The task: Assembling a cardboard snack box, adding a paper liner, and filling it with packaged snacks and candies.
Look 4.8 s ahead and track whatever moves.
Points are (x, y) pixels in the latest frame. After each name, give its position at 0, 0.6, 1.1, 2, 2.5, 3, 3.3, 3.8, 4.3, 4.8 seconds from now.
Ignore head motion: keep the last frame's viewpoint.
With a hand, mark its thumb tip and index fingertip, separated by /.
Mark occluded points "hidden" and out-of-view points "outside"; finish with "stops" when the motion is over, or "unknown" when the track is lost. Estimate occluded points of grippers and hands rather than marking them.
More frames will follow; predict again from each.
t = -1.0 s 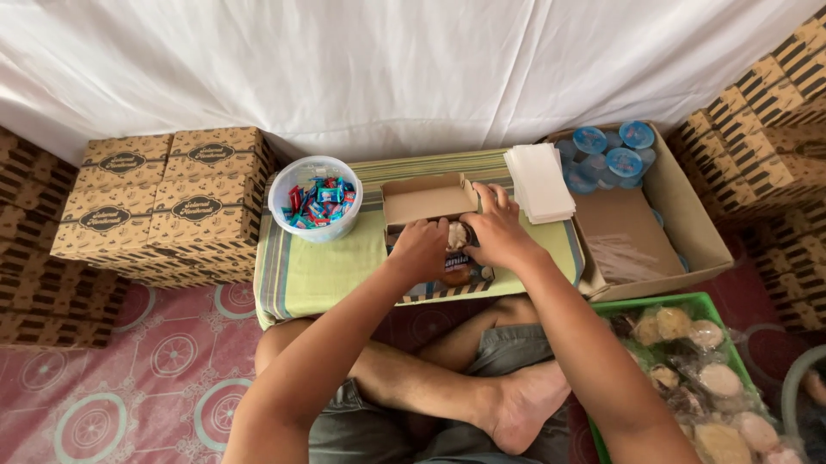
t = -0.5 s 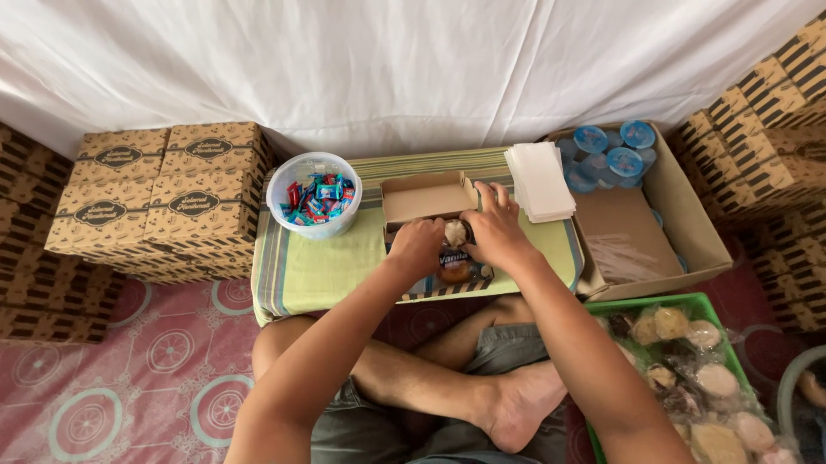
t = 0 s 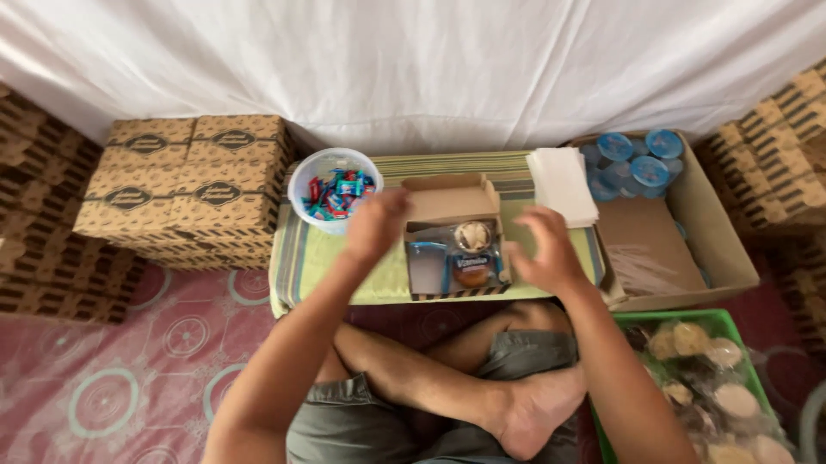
patterned cardboard snack box: (454, 242) (454, 242) (454, 242) (454, 242) (454, 242) (454, 242) (454, 242) (454, 242) (453, 222) (456, 238)
blue wrapped candy: hidden hidden (366, 178) (467, 293) (472, 262) stops
left hand: (400, 214)/(404, 203) (352, 198)/(350, 186) (372, 188)/(375, 169) (464, 306)/(459, 279) (463, 258)/(463, 255) (461, 269)/(455, 262) (463, 260)/(464, 257) (391, 204)/(402, 218) (416, 204)/(412, 207) (402, 227)/(407, 214)
right hand: (509, 247)/(515, 222) (532, 258)/(532, 257) (533, 260)/(535, 255) (482, 295)/(482, 292) (487, 259)/(486, 253) (487, 261)/(489, 255) (487, 263)/(488, 253) (506, 195)/(509, 198) (493, 201)/(498, 186) (510, 224)/(509, 202)

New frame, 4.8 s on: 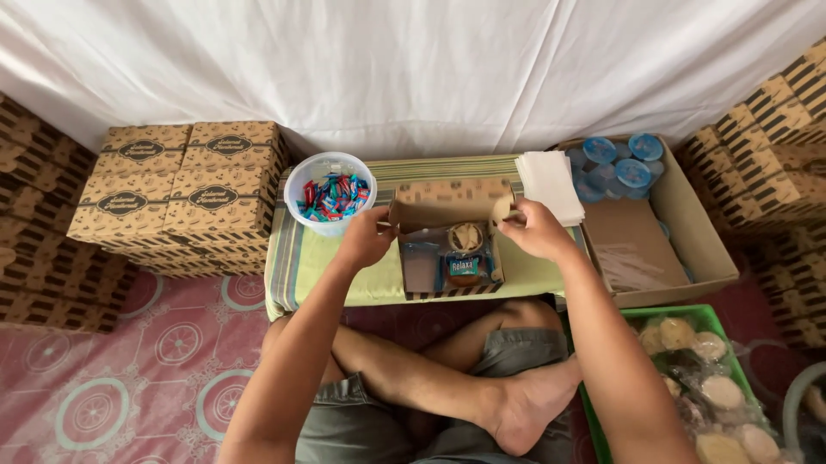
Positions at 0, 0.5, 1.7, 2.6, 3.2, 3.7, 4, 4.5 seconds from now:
patterned cardboard snack box: (449, 242) (452, 259) (449, 262) (452, 254) (447, 256) stops
left hand: (395, 232)/(401, 219) (413, 293)/(413, 234) (430, 294)/(423, 267) (401, 238)/(407, 210) (435, 293)/(431, 263) (435, 292)/(412, 264) (431, 292)/(394, 258) (430, 292)/(399, 257)
right hand: (501, 228)/(500, 206) (502, 243)/(495, 225) (489, 278)/(489, 259) (510, 221)/(508, 203) (487, 289)/(484, 253) (490, 286)/(486, 265) (477, 285)/(468, 262) (457, 287)/(441, 271)

